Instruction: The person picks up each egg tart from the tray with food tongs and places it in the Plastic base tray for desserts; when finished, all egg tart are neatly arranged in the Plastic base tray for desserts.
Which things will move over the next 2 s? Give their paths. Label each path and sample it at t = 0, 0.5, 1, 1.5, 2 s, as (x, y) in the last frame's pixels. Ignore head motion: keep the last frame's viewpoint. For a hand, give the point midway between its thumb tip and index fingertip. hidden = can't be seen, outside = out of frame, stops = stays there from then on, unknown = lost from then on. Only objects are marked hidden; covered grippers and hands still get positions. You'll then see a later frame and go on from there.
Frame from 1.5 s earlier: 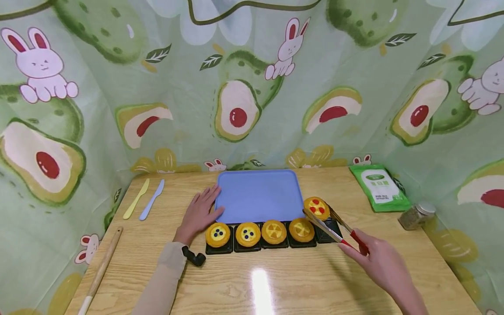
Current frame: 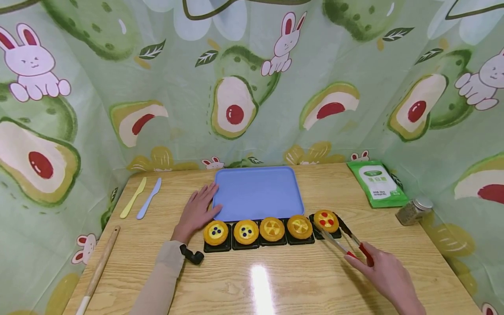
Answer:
metal food tongs with red handles: (349, 242) (358, 230) (349, 197) (343, 187) (341, 188)
right hand: (350, 252) (358, 242) (350, 211) (344, 199) (342, 200)

